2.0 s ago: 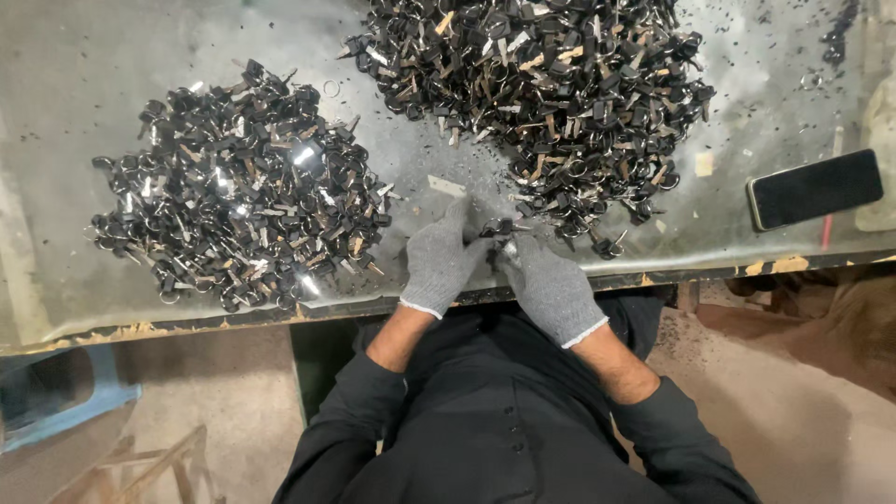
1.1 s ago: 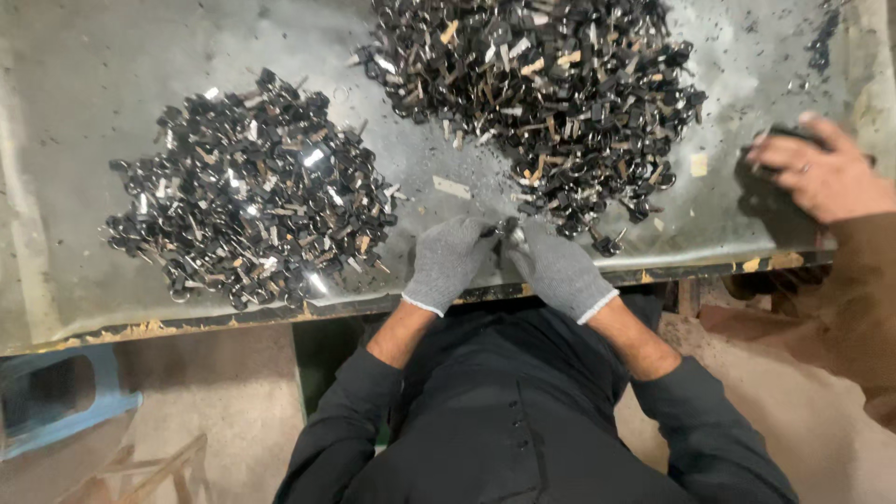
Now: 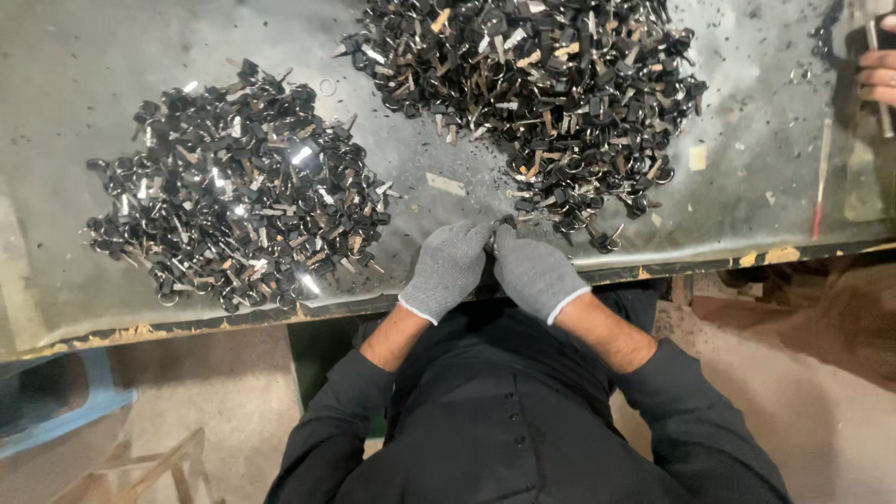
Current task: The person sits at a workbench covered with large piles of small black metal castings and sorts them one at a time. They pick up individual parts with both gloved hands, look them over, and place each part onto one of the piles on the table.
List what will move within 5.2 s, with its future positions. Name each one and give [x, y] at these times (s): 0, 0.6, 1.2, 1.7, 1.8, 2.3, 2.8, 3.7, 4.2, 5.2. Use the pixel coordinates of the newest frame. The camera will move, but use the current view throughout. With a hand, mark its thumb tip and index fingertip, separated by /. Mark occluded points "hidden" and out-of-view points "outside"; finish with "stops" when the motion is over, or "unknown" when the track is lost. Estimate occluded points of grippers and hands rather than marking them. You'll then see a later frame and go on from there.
small metal trimming blade: [504, 228] [498, 239] [494, 227] [510, 248] [492, 263] [515, 265] [507, 232] [498, 219] [493, 227] [502, 218]
black-headed keys on a ring: [503, 227] [492, 209] [493, 214] [493, 230] [487, 239] [499, 246] [487, 203] [495, 209] [493, 200] [490, 210]
left hand: [473, 244]/[490, 214] [475, 231]/[475, 215] [476, 243]/[480, 225] [478, 238]/[489, 212] [481, 226]/[504, 199] [489, 249]/[515, 220] [479, 230]/[478, 212] [480, 234]/[485, 216] [479, 234]/[483, 202] [469, 219]/[461, 226]
right hand: [502, 260]/[508, 241] [515, 247]/[520, 237] [513, 231]/[520, 225] [509, 264]/[510, 228] [499, 275]/[508, 258] [518, 280]/[528, 264] [502, 251]/[510, 222] [512, 226]/[519, 220] [505, 241]/[511, 230] [498, 240]/[516, 224]

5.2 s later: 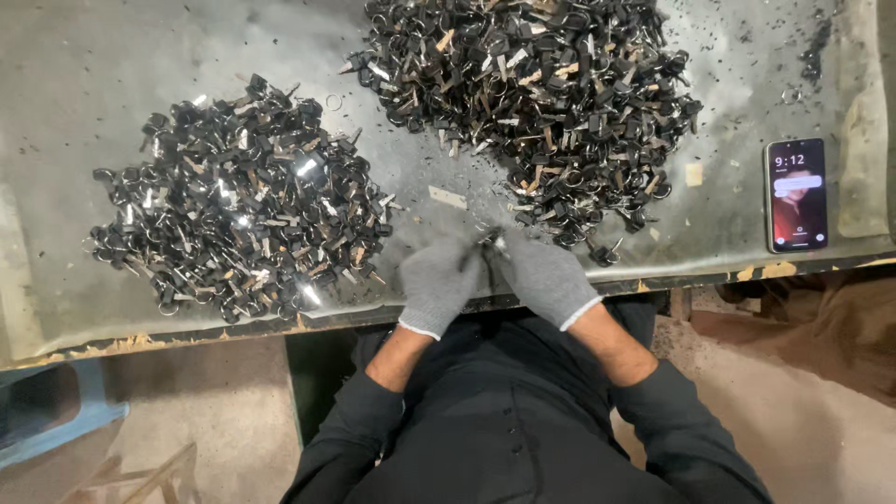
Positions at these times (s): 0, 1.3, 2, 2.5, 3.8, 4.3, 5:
black-headed keys on a ring: [489, 237] [504, 223] [502, 212] [496, 229] hidden hidden hidden
left hand: [469, 246]/[461, 252] [484, 242]/[490, 231] [478, 242]/[494, 215] [481, 246]/[473, 244] [481, 253]/[476, 255] [486, 269]/[484, 256] [479, 240]/[482, 225]
right hand: [497, 264]/[513, 249] [517, 252]/[519, 234] [498, 258]/[505, 245] [511, 247]/[520, 227] [514, 253]/[524, 234] [502, 275]/[509, 248] [490, 252]/[507, 238]

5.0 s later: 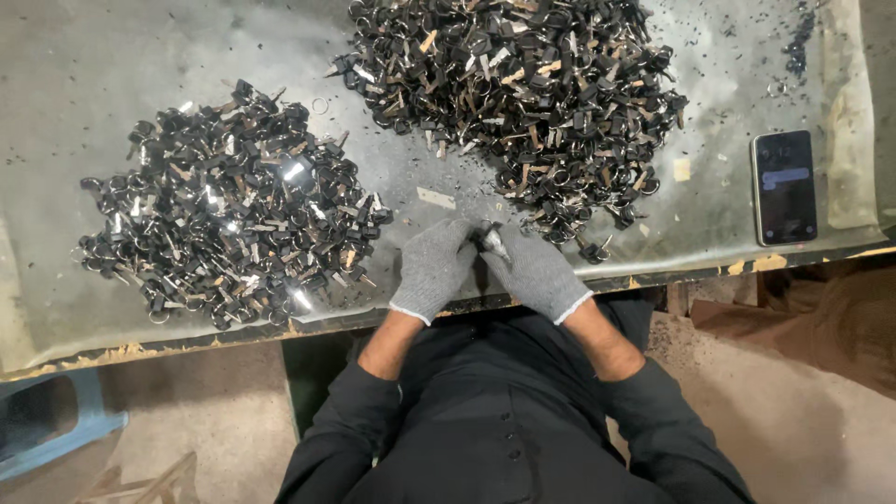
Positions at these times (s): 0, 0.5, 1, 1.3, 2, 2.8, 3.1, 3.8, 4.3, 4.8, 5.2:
small metal trimming blade: [493, 241] [489, 242] [488, 242] [492, 236] [499, 243] [481, 256] [505, 240] [498, 253] [506, 256] [500, 256] [491, 267]
black-headed keys on a ring: hidden hidden hidden hidden hidden hidden hidden hidden [450, 218] [464, 232] [495, 246]
left hand: [473, 245]/[475, 231] [471, 247]/[472, 226] [471, 252]/[474, 237] [466, 252]/[470, 226] [473, 254]/[472, 241] [466, 266]/[478, 240] [470, 260]/[468, 234] [498, 187]/[501, 178] [440, 232]/[445, 194] [453, 227]/[463, 207] [490, 248]/[496, 225]
right hand: [483, 257]/[500, 243] [505, 255]/[508, 245] [495, 260]/[503, 239] [493, 250]/[504, 242] [491, 261]/[498, 231] [493, 269]/[501, 256] [499, 259]/[517, 247] [498, 269]/[505, 233] stops

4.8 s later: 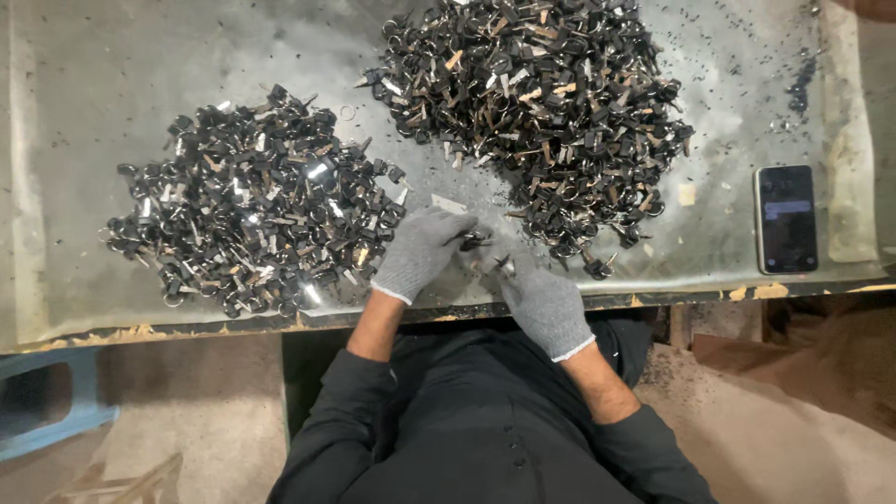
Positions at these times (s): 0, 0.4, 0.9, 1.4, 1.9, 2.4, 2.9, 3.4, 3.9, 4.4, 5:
small metal trimming blade: [507, 267] [497, 277] [484, 288] [494, 272] [504, 254] [494, 246] [492, 252] [491, 258] [496, 263] [501, 282] [498, 259]
black-headed keys on a ring: [473, 241] [503, 257] [498, 245] [505, 226] [495, 234] [490, 233] [489, 232] [493, 235] [496, 244] [490, 254] [497, 243]
left hand: [463, 235]/[474, 217] [497, 257]/[505, 235] [487, 249]/[492, 218] [510, 240]/[506, 198] [481, 252]/[482, 240] [474, 255]/[480, 241] [472, 253]/[483, 238] [475, 263]/[477, 251] [475, 272]/[471, 270] [464, 242]/[480, 225] [479, 260]/[481, 249]
right hand: [506, 282]/[519, 248] [510, 281]/[511, 269] [485, 303]/[491, 274] [503, 289]/[515, 275] [497, 273]/[507, 237] [503, 261]/[514, 254] [507, 261]/[510, 232] [504, 266]/[515, 235] [486, 284]/[495, 268] [503, 300]/[513, 248] [493, 276]/[512, 257]

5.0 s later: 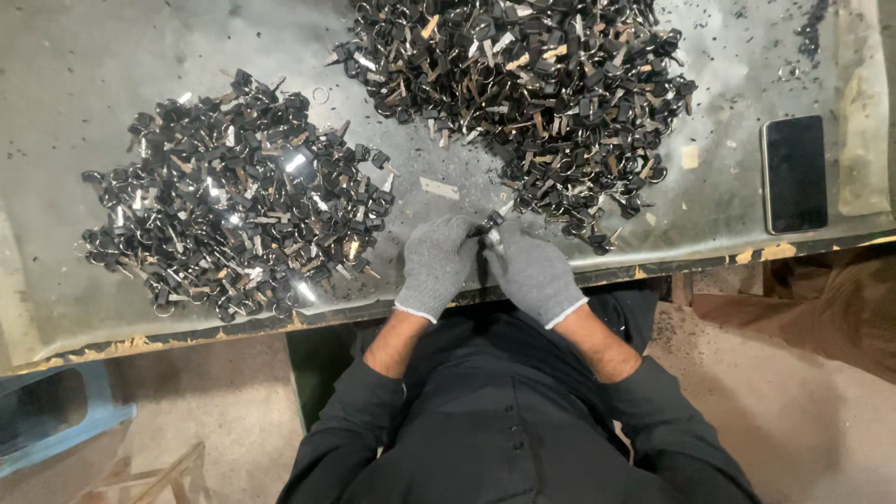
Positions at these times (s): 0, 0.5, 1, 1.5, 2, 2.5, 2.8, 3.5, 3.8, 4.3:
small metal trimming blade: [493, 238] [491, 234] [493, 240] [493, 238] [499, 230] [493, 229] [496, 251] [496, 250] [503, 261] [501, 261]
black-headed keys on a ring: [491, 221] [487, 220] [489, 221] [485, 226] [483, 215] [483, 215] [490, 223] [409, 232] hidden hidden
left hand: [473, 241]/[475, 229] [475, 240]/[474, 223] [474, 245]/[477, 234] [473, 244]/[473, 240] [470, 244]/[463, 207] [471, 247]/[470, 227] [472, 249]/[465, 252] [412, 207]/[406, 209] [528, 206]/[525, 189] [495, 230]/[497, 212]
right hand: [489, 256]/[508, 234] [511, 238]/[516, 230] [504, 254]/[514, 227] [511, 244]/[517, 219] [504, 248]/[512, 235] [495, 238]/[500, 229] [508, 259]/[514, 250] [490, 261]/[509, 247] [507, 278]/[518, 258] [504, 280]/[520, 222]

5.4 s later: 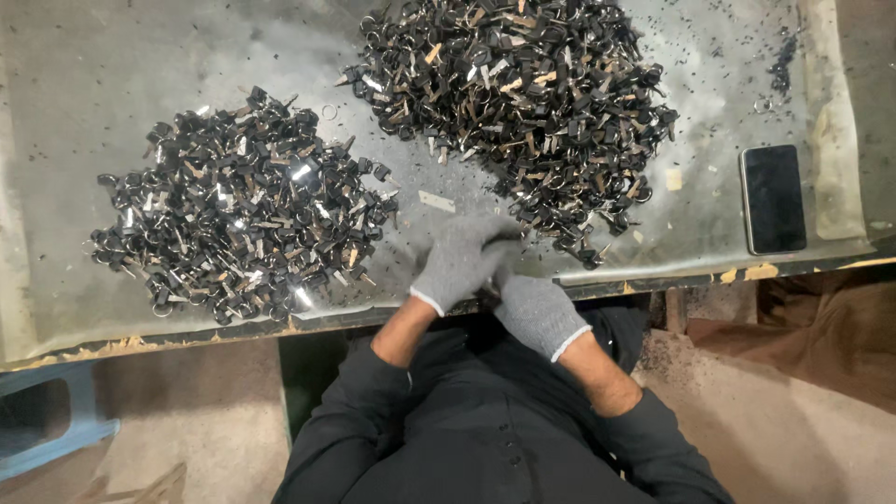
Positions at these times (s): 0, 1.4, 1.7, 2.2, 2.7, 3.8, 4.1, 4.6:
left hand: [511, 246]/[515, 234] [466, 254]/[470, 235] [469, 254]/[468, 246] [468, 252]/[470, 237] [461, 258]/[472, 240] [465, 256]/[475, 235] [464, 259]/[473, 232] [468, 258]/[464, 251]
right hand: [502, 298]/[501, 268] [491, 263]/[500, 243] [488, 263]/[496, 239] [498, 258]/[502, 229] [486, 268]/[498, 246] [497, 266]/[503, 256] [484, 272]/[488, 264] [501, 272]/[507, 260]

